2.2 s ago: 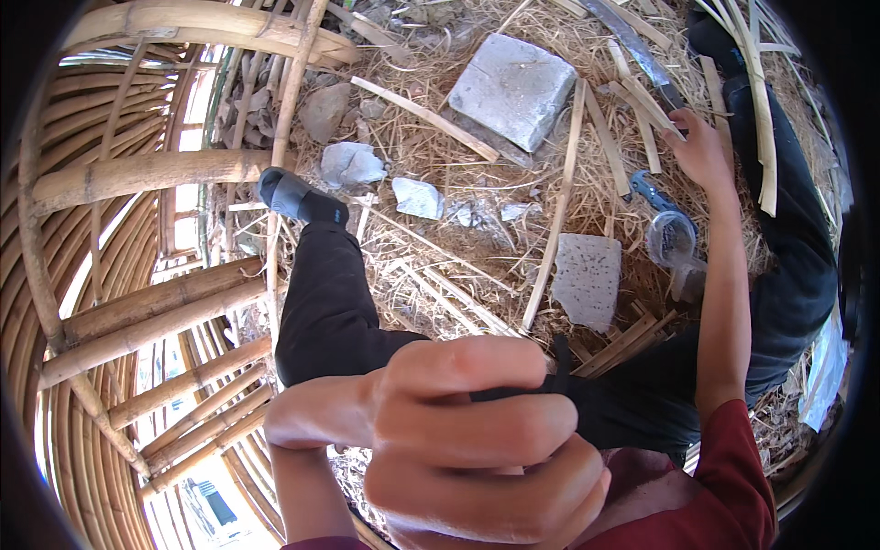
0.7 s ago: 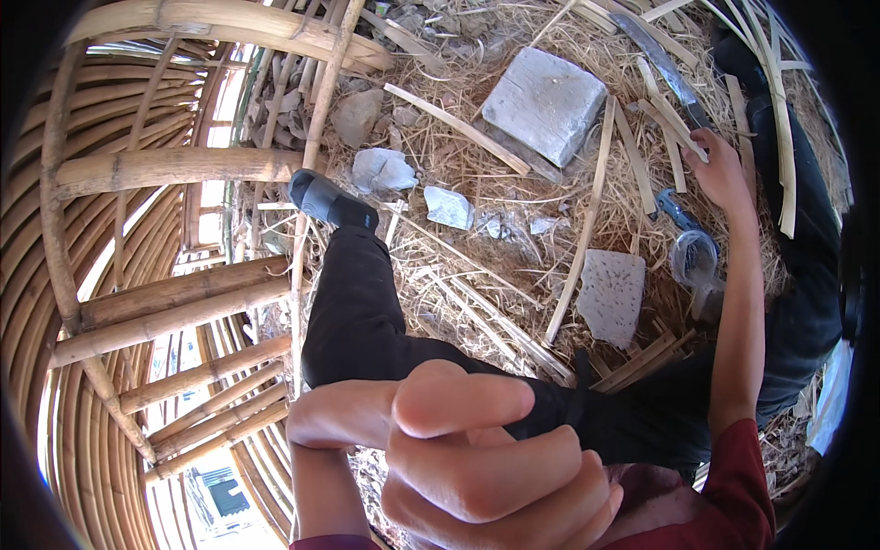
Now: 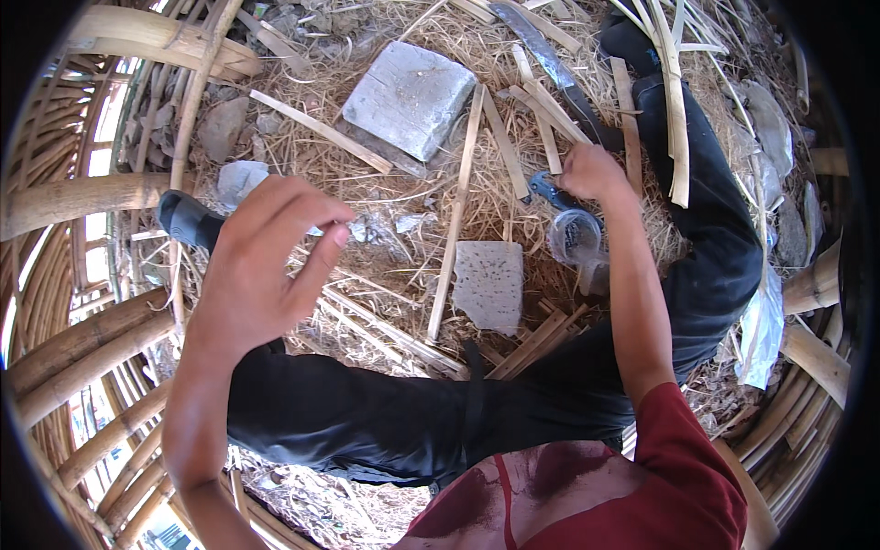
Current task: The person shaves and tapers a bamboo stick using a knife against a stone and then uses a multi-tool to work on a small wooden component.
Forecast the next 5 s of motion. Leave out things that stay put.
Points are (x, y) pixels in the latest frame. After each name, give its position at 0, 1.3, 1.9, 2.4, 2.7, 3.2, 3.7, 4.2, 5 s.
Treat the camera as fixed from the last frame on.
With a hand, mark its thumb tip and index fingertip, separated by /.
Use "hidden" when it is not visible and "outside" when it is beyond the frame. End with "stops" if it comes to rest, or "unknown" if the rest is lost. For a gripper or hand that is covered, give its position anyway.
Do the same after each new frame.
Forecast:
left hand: (338, 229)/(344, 219) (315, 259)/(337, 248) (324, 296)/(339, 272) outside/(408, 523) (405, 542)/(385, 505) outside/(372, 510) outside/(404, 510) outside/(408, 509) outside/(407, 507)
right hand: (567, 180)/(571, 171) (563, 209)/(572, 182) (565, 206)/(571, 184) (558, 186)/(572, 182) stops

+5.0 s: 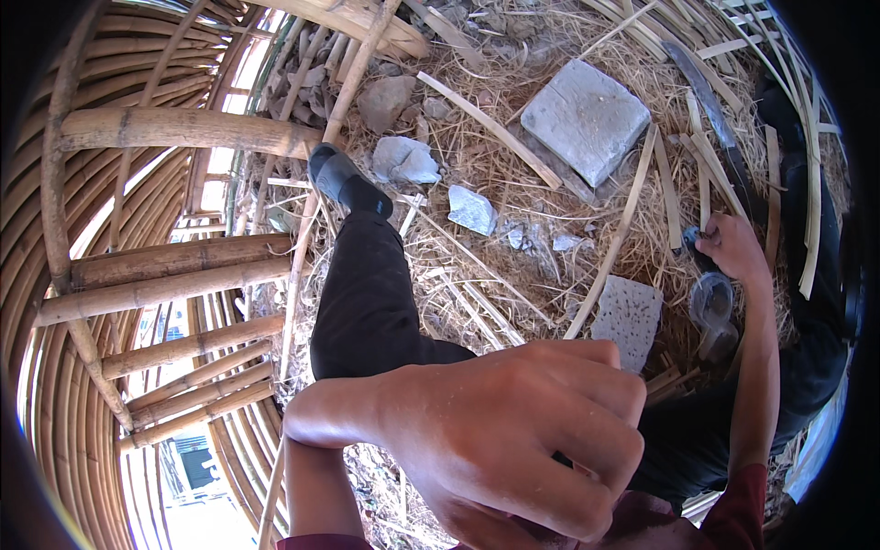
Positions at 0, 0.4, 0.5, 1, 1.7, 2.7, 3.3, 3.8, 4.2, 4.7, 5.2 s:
left hand: outside/(575, 520) (565, 486)/(614, 388) (590, 378)/(615, 327) (624, 397)/(645, 361) (622, 406)/(659, 351) (629, 379)/(658, 349) (614, 406)/(633, 390) (606, 402)/(618, 399) (618, 412)/(611, 416) (625, 407)/(638, 390) (599, 234)/(606, 237)
right hand: (703, 246)/(712, 237) (699, 236)/(707, 225) (675, 241)/(680, 217) (610, 404)/(614, 360) (610, 396)/(615, 364) (616, 394)/(623, 347) (600, 420)/(630, 374) (607, 420)/(630, 387) (604, 430)/(630, 389) (611, 421)/(634, 389) (706, 256)/(712, 245)

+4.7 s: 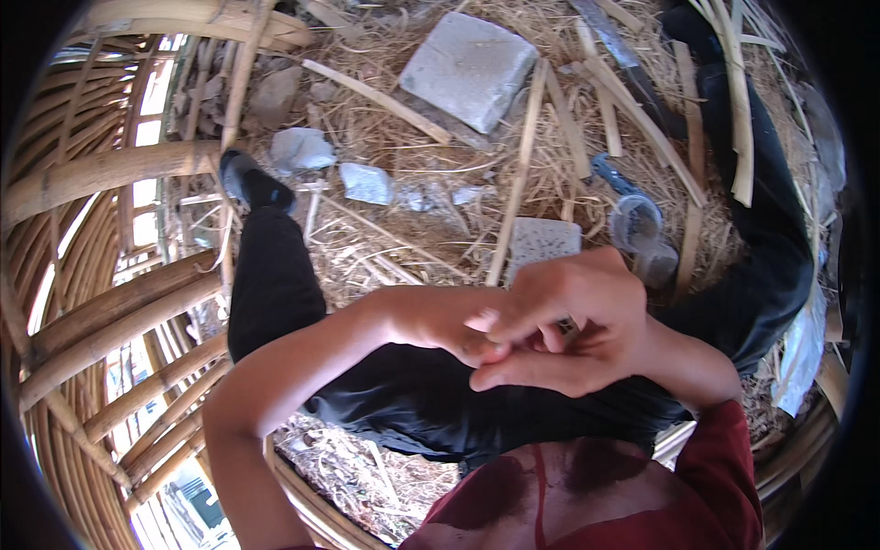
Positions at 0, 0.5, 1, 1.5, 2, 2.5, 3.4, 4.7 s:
black hammer multi-tool: (615, 177) (610, 175) (611, 157) (602, 132) (506, 257) (476, 237) (485, 228) (475, 270)
left hand: (500, 358)/(548, 332) (433, 177)/(452, 179) (434, 166)/(451, 177) (431, 132)/(456, 165) (481, 143)/(448, 197) (447, 143)/(416, 192) (430, 170)/(438, 154) (489, 176)/(463, 201)
right hand: (492, 374)/(505, 336) (624, 181)/(630, 169) (623, 172)/(630, 156) (603, 105)/(579, 112) (507, 254)/(480, 239) (505, 236)/(500, 218) (519, 233)/(510, 231) (510, 282)/(513, 257)

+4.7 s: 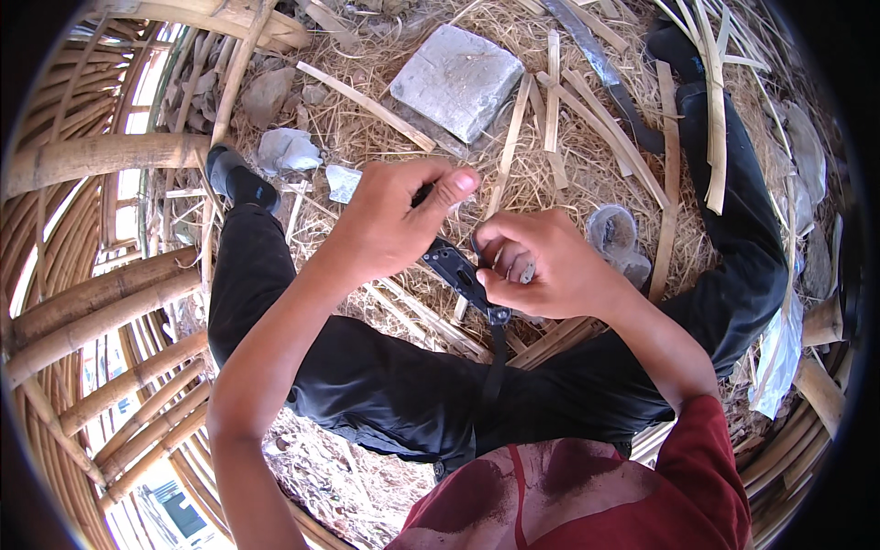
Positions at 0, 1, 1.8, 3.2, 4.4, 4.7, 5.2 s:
black hammer multi-tool: (455, 268) (462, 275) (451, 250) (448, 264) (470, 229) (474, 223) (465, 210)
left hand: (474, 176)/(446, 201) (492, 203)/(460, 219) (440, 154)/(417, 193) (470, 192)/(426, 203) (418, 129)/(416, 179) (407, 119)/(412, 161) (421, 130)/(401, 163)
right hand: (489, 280)/(492, 257) (488, 287)/(469, 223) (518, 236)/(511, 225) (493, 278)/(502, 268) (531, 203)/(529, 194) (555, 183)/(554, 174) (531, 177)/(556, 147)

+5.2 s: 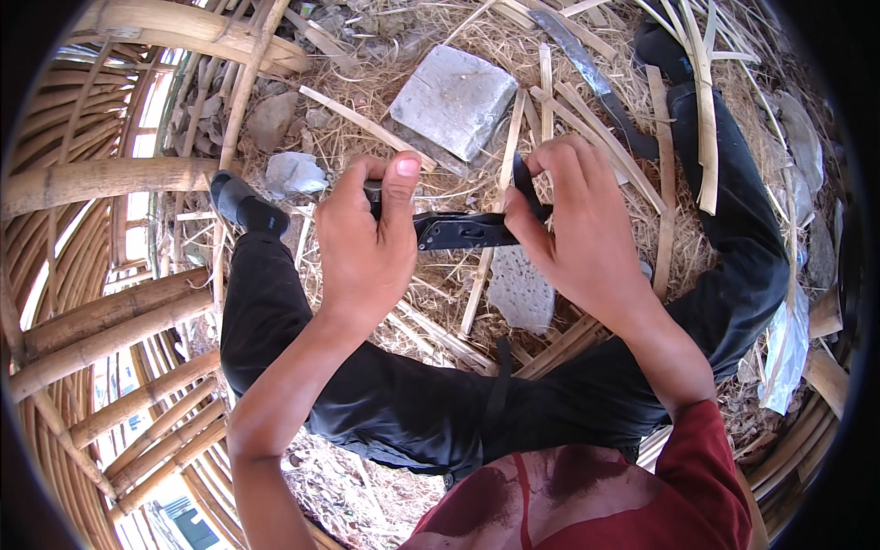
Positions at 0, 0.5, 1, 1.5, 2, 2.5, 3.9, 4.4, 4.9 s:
black hammer multi-tool: (458, 230) (462, 206) (480, 235) (465, 231) (472, 215) (518, 217) (552, 230) (549, 309) (553, 308)
left hand: (412, 157)/(398, 188) (428, 157)/(409, 182) (463, 188)/(434, 199) (406, 162)/(413, 198) (385, 155)/(418, 203) (459, 203)/(475, 231) (517, 300)/(508, 268) (457, 304)/(456, 284) (457, 299)/(464, 281)
right hand: (520, 194)/(541, 164) (512, 158)/(550, 118) (510, 165)/(507, 157) (507, 182)/(494, 181) (541, 161)/(487, 184) (577, 143)/(546, 166) (566, 137)/(550, 168) (493, 309)/(481, 309) (490, 307)/(470, 298)

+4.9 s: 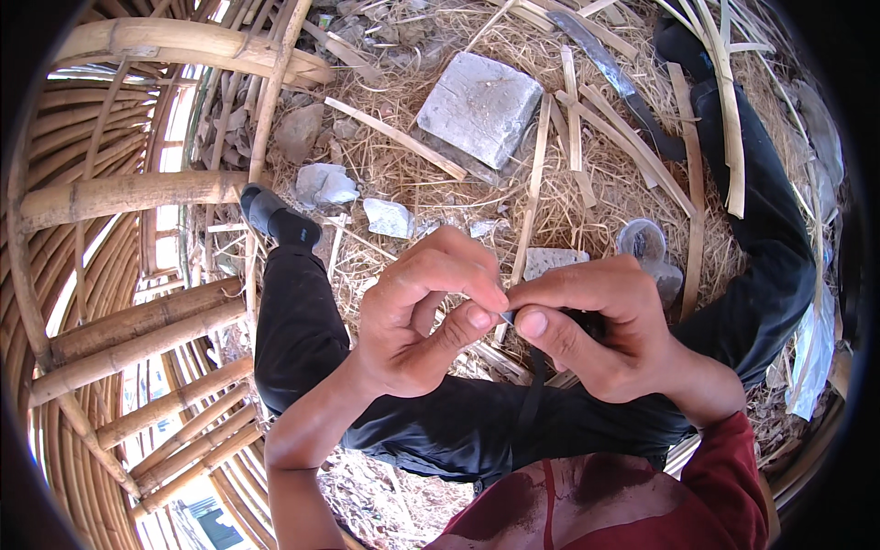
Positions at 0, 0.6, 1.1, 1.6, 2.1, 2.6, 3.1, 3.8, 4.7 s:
black hammer multi-tool: (586, 324) (585, 327) (588, 326) (588, 328) (585, 334) (644, 320) (645, 325) (648, 330) (646, 323)
left hand: (492, 316)/(499, 299) (491, 316)/(497, 302) (494, 317)/(495, 302) (500, 321)/(504, 304) (494, 333)/(490, 309) (504, 541)/(522, 501) outside/(522, 532) (489, 514)/(534, 480) (510, 518)/(518, 491)
right hand: (524, 323)/(505, 315) (522, 330)/(506, 317) (522, 324)/(506, 316) (521, 327)/(509, 321) (522, 338)/(509, 332) (543, 494)/(525, 484) (551, 502)/(553, 509) (585, 488)/(587, 480) (573, 488)/(572, 487)

